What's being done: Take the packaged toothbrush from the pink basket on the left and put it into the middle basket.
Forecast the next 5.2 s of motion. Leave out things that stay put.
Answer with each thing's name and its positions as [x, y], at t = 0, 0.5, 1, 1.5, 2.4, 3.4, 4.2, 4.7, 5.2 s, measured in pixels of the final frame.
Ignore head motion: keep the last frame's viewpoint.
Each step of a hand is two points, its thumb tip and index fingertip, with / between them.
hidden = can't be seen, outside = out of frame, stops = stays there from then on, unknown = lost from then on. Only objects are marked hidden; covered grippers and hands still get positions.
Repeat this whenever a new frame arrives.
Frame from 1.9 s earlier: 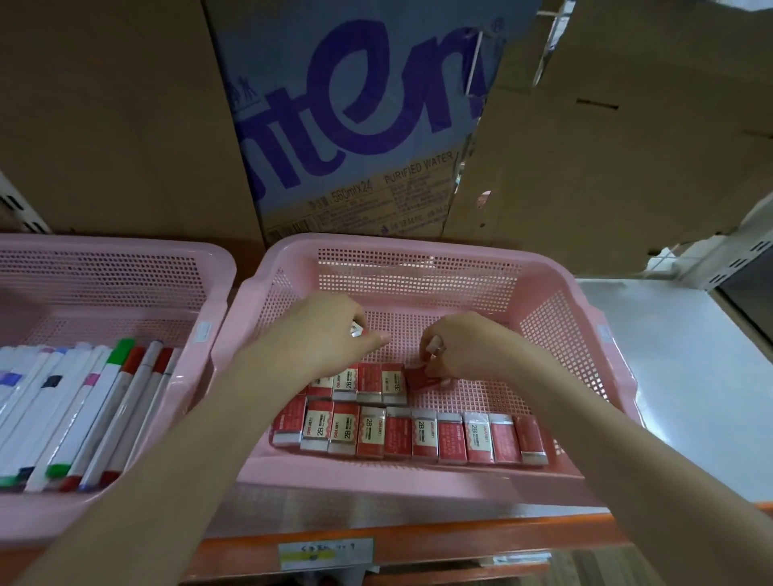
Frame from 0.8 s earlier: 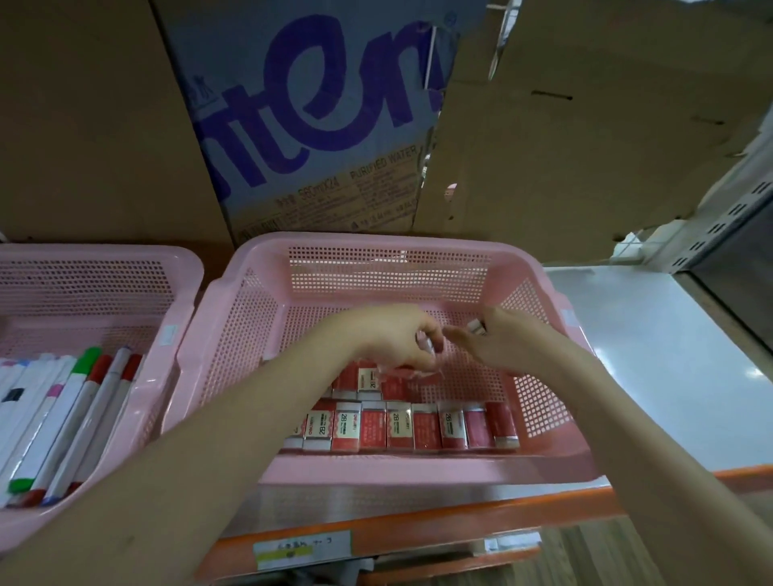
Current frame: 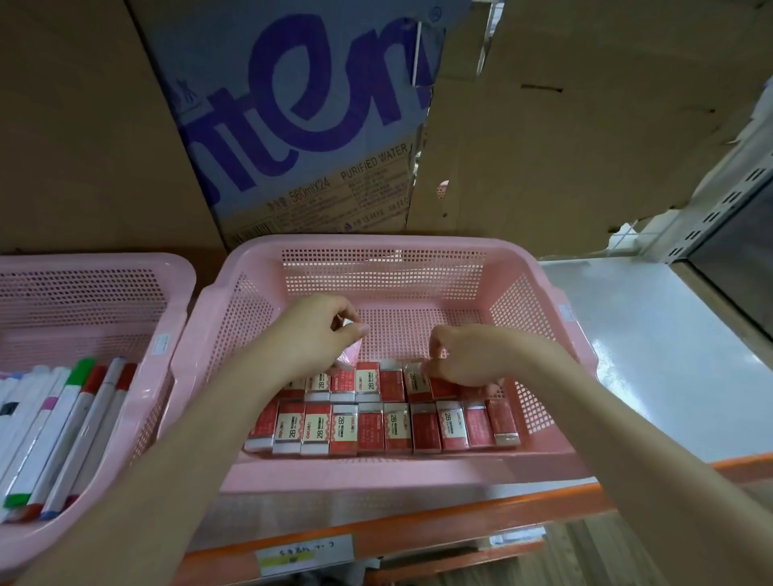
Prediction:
red-sleeved eraser with label: [469, 343] [467, 353] [471, 386] [471, 386] hidden hidden hidden hidden hidden
red-sleeved eraser: [349, 348] [384, 354] [376, 347] [496, 381] hidden hidden hidden hidden hidden
left hand: [373, 322]/[370, 324] [407, 327]/[403, 328] [396, 320]/[392, 320] [510, 361]/[513, 360] [288, 348]/[296, 343] outside outside outside outside
right hand: [425, 361]/[433, 347] [456, 345]/[470, 333] [483, 340]/[461, 347] [578, 298]/[565, 294] [449, 367]/[457, 336] outside outside outside outside

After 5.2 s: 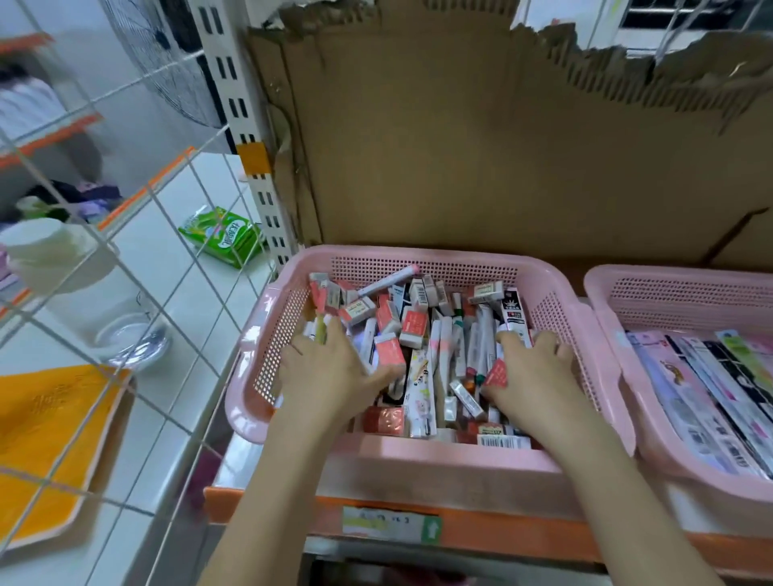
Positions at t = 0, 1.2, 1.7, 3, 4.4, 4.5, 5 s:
yellow packaged toothbrush: [319, 332] [359, 287] [397, 291] [409, 283] [624, 247] [717, 268] outside
pink and black packaged toothbrush: [515, 324] [513, 368] [515, 354] [467, 319] [719, 342] outside outside
plain white marker: hidden [363, 311] [402, 313] [401, 308] [637, 293] [737, 326] outside
white marker with thin dark ring: hidden [348, 285] [397, 287] [399, 301] [622, 277] [717, 312] outside
red-sleeved eraser with label: [496, 375] [507, 330] [500, 329] [486, 344] outside outside outside
red-sleeved eraser: hidden hidden hidden hidden [644, 317] [747, 350] hidden
left hand: [405, 361]/[333, 311] [360, 332]/[355, 317] [429, 335]/[390, 325] [372, 340]/[388, 304] [663, 332]/[668, 309] [764, 368]/outside outside
right hand: [490, 379]/[496, 336] [500, 334]/[496, 306] [479, 340]/[507, 325] [459, 345]/[479, 324] [735, 369]/[772, 360] outside outside

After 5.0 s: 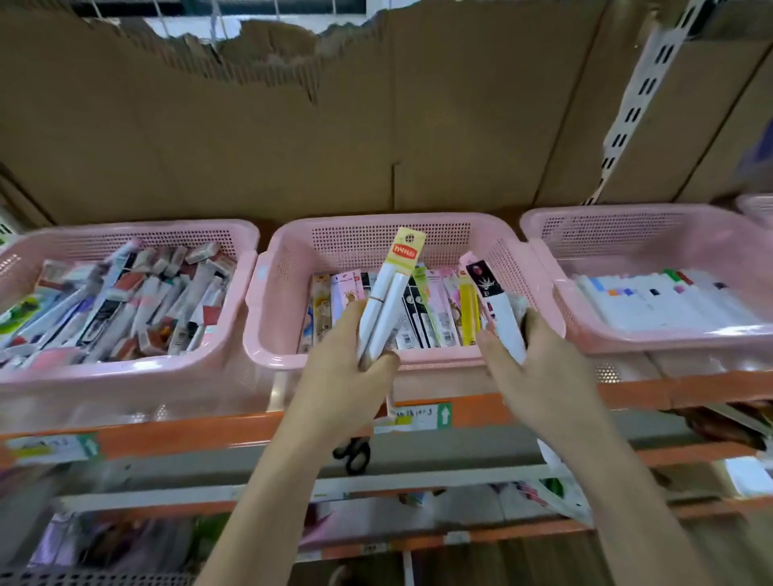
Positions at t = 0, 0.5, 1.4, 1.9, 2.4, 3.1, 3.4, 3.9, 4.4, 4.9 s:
yellow packaged toothbrush: [394, 278] [387, 218] [333, 190] [353, 182] [371, 168] [394, 220] [397, 227] [391, 235] [380, 246] [407, 248]
pink and black packaged toothbrush: [493, 296] [431, 269] [423, 228] [420, 243] [408, 247] [471, 303] [486, 323] [489, 327] [489, 316] [489, 316]
white marker with black tip: hidden hidden [485, 247] [472, 225] [463, 241] [485, 289] [496, 315] [491, 311] [462, 291] [461, 263]
plain white marker: [388, 314] [385, 236] [337, 188] [357, 183] [373, 175] [393, 240] [394, 247] [386, 256] [375, 268] [408, 264]
white marker with thin dark ring: [376, 304] [373, 231] [327, 189] [346, 183] [362, 173] [383, 236] [385, 243] [378, 251] [368, 261] [400, 259]
red-sleeved eraser with label: [517, 309] hidden hidden [451, 217] [433, 220] hidden hidden hidden hidden [447, 232]
red-sleeved eraser: hidden [383, 311] [366, 244] [380, 241] [387, 239] hidden hidden hidden hidden hidden
left hand: [393, 345]/[392, 320] [407, 272]/[403, 234] [367, 212]/[359, 206] [382, 213]/[376, 201] [399, 210]/[394, 200] [400, 259]/[393, 246] [399, 266]/[393, 254] [393, 274]/[382, 269] [377, 286]/[368, 280] [403, 281]/[396, 268]
right hand: [480, 324]/[489, 332] [429, 297]/[424, 272] [462, 280]/[476, 261] [423, 220]/[453, 225] [405, 242]/[429, 244] [466, 280]/[474, 283] [475, 297]/[480, 298] [460, 295]/[468, 289] [430, 285]/[412, 263] [416, 227]/[417, 246]

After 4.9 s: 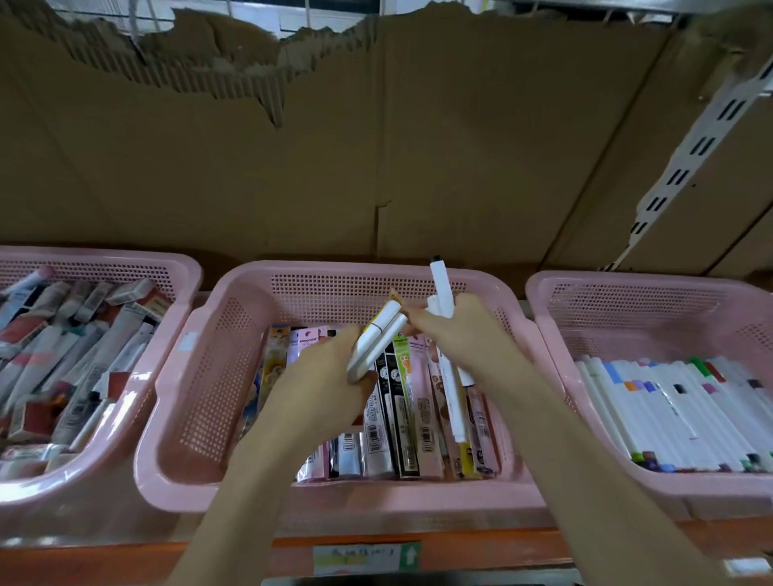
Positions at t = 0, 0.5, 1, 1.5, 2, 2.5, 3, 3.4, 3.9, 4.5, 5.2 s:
yellow packaged toothbrush: [384, 317] [404, 296] [423, 344] [414, 402] [424, 399] stops
white marker with black tip: [449, 350] [471, 317] [468, 340] [462, 379] [673, 316] outside [772, 379] outside outside outside outside
plain white marker: [382, 342] [361, 346] [321, 322] [322, 322] [447, 290] [764, 333] [761, 347] [746, 343] [723, 351] outside outside
white marker with orange band: hidden hidden hidden hidden [463, 323] outside outside [763, 362] [739, 369] outside outside
white marker with thin dark ring: [373, 333] [352, 336] [312, 311] [312, 316] [414, 284] [680, 321] [693, 339] [683, 336] [669, 342] [757, 352] [745, 387]
red-sleeved eraser with label: [435, 307] [470, 277] hidden hidden hidden hidden hidden hidden hidden hidden hidden
red-sleeved eraser: hidden hidden hidden [338, 393] [463, 371] [712, 417] [722, 425] [707, 421] [686, 427] [768, 439] hidden
left hand: [374, 365]/[367, 346] [352, 367]/[345, 353] [333, 340]/[322, 326] [351, 344]/[337, 357] [472, 314]/[455, 325] [720, 351]/[706, 338] [722, 364]/[711, 362] [714, 360]/[700, 347] [703, 371]/[679, 358] outside/[772, 384] [753, 420]/[749, 418]
right hand: [396, 298]/[396, 319] [434, 271]/[451, 279] [422, 309]/[444, 313] [413, 339]/[429, 347] [656, 246]/[647, 274] outside/[764, 295] [723, 356]/[749, 362] [728, 362]/[729, 363] [762, 366]/[763, 367] outside outside/[760, 326]

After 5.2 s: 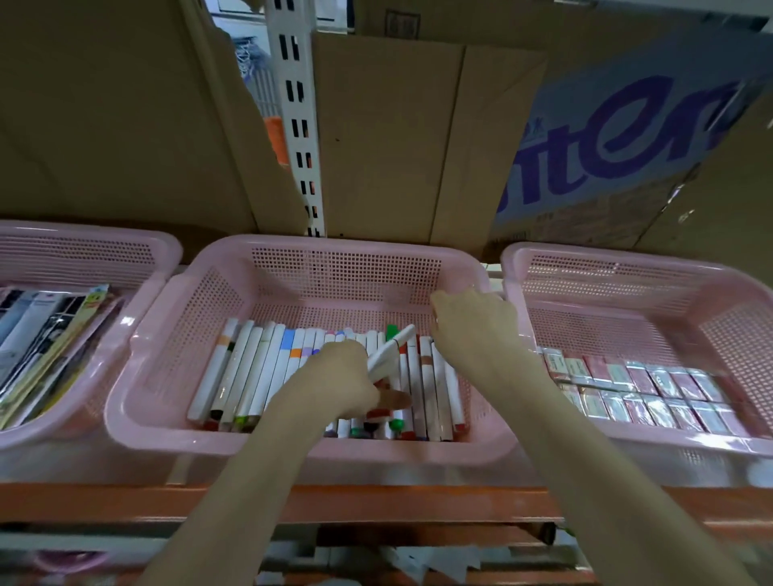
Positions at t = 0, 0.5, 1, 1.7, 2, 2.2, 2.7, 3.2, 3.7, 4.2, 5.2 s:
plain white marker: [391, 346] [372, 331] [367, 308] [241, 357] [205, 366] [205, 366] [205, 366] hidden hidden hidden hidden
white marker with orange band: [384, 367] [370, 350] [245, 297] [115, 286] [74, 288] [150, 275] [182, 254] [209, 365] [143, 355] [143, 355] hidden
white marker with thin dark ring: [380, 354] [368, 342] [256, 276] [155, 231] [153, 242] [215, 265] [182, 244] [178, 246] [279, 285] [256, 378] hidden
red-sleeved eraser: hidden hidden hidden hidden hidden hidden hidden hidden hidden [131, 282] [605, 312]
left hand: [390, 390]/[360, 385] [375, 368]/[361, 365] [271, 296]/[271, 279] [169, 260]/[170, 256] [160, 258]/[154, 259] [206, 279]/[188, 270] [196, 240]/[182, 248] [167, 237]/[172, 270] [259, 276]/[252, 276] [163, 263]/[153, 258] [646, 310]/[623, 315]
right hand: [441, 303]/[435, 294] [391, 295]/[403, 331] [390, 243]/[390, 254] [261, 286]/[281, 286] [239, 291]/[246, 304] [199, 236]/[225, 264] [285, 224]/[282, 237] [236, 311]/[249, 322] [276, 244]/[274, 268] [243, 307]/[272, 310] [652, 316]/[652, 297]

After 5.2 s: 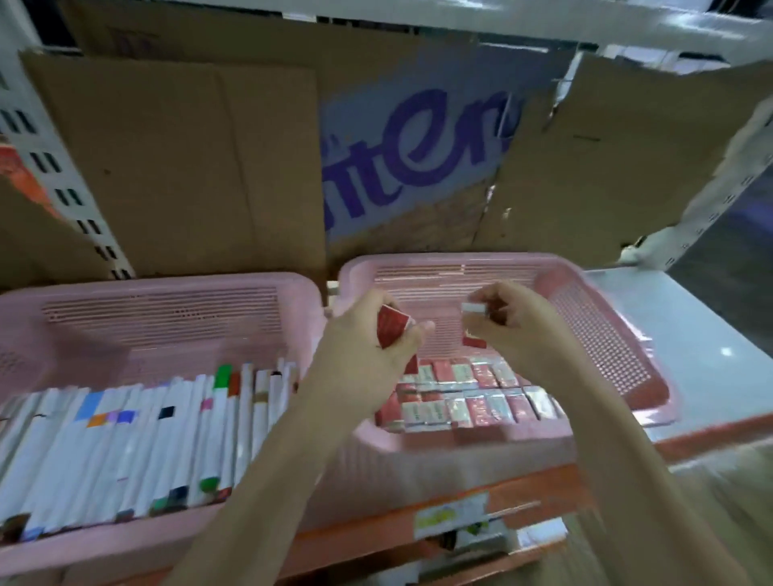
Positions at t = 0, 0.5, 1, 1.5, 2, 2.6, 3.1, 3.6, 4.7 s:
red-sleeved eraser with label: [475, 324] [529, 308] [458, 327] [395, 346] hidden hidden hidden hidden hidden
red-sleeved eraser: [409, 361] [429, 331] [381, 351] [374, 350] hidden hidden hidden hidden hidden
red-sleeved eraser: [393, 325] [427, 302] [397, 292] [362, 281] [398, 313] [429, 342] [425, 344] [420, 346] hidden
left hand: [430, 317]/[407, 326] [448, 310]/[439, 300] [392, 333]/[382, 338] [390, 270]/[361, 268] [450, 316]/[426, 285] [440, 344]/[437, 331] [445, 349]/[434, 330] [406, 347]/[406, 329] outside
right hand: [464, 316]/[465, 297] [521, 297]/[523, 292] [453, 312]/[449, 313] [395, 329]/[396, 332] [514, 330]/[500, 321] [499, 348]/[497, 336] [493, 348]/[480, 336] [453, 358]/[443, 344] outside

